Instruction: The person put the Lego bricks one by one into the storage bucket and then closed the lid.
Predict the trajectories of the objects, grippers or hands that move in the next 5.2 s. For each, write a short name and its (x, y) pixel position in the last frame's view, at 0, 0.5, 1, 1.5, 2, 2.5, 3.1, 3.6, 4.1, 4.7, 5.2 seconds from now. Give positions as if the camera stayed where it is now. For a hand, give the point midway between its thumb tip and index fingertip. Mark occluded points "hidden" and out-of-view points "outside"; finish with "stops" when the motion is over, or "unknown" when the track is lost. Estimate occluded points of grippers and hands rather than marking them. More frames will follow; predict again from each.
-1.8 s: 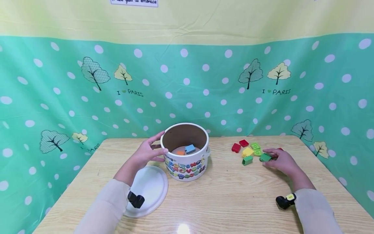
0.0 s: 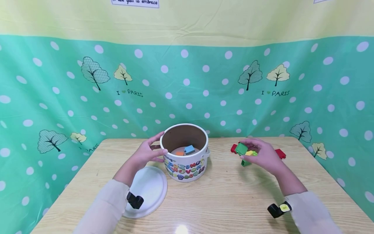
green square Lego brick: (241, 149) (232, 143) (224, 136) (218, 130) (208, 126) (198, 126) (191, 131) (186, 135) hidden hidden hidden
right hand: (239, 150) (230, 144) (223, 137) (216, 131) (205, 126) (195, 126) (188, 131) (185, 128) (191, 127) (204, 136) (222, 141)

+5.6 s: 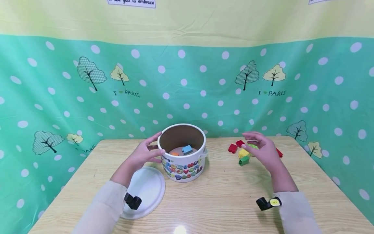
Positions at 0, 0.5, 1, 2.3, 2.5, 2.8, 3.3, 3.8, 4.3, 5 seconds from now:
long red Lego brick: (279, 153) (279, 153) (279, 153) (277, 152) (277, 152) (275, 152) (267, 151) (252, 147) (237, 146) (227, 144)
right hand: (242, 140) (264, 138) (274, 143) (275, 152) (276, 153) (274, 153) (267, 152) (252, 148) (237, 147) (225, 145)

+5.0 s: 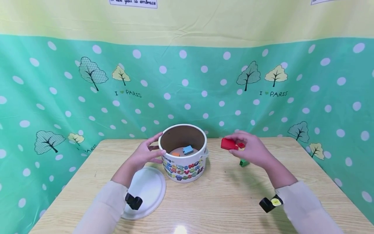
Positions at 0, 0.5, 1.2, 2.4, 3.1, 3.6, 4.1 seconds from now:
long red Lego brick: (228, 144) (222, 139) (212, 136) (193, 132) (186, 136) (185, 154) (185, 154)
right hand: (227, 146) (220, 141) (209, 138) (190, 133) (183, 137) (186, 133) (197, 135)

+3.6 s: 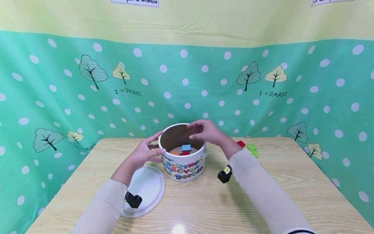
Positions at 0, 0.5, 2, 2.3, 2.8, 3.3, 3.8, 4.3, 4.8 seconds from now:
right hand: (187, 133) (197, 134) (240, 148) (244, 153) (246, 157) (247, 160) (244, 161) (243, 164) (241, 161)

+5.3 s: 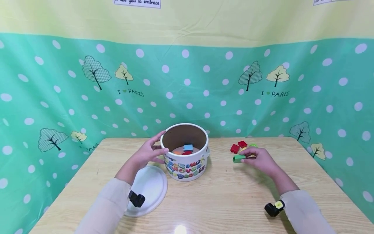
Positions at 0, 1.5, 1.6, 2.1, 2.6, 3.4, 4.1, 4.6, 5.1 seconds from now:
green Lego brick: (239, 158) (218, 137) (217, 136) (210, 132) (205, 132) (195, 132) (191, 150) stops
right hand: (239, 159) (218, 136) (216, 136) (210, 132) (204, 131) (194, 131) (194, 129) (206, 132) (215, 141)

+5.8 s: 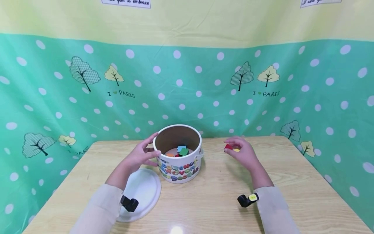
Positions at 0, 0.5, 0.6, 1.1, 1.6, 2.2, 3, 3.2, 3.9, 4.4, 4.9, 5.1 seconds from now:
lime green Lego brick: (249, 152) (249, 152) (249, 152) (249, 152) (249, 152) (249, 152) (247, 154) (247, 154) (246, 152) (238, 148) (226, 144) (220, 142)
right hand: (224, 146) (239, 146) (243, 146) (250, 147) (251, 151) (252, 154) (248, 154) (248, 155) (248, 152) (240, 148) (226, 145) (220, 142)

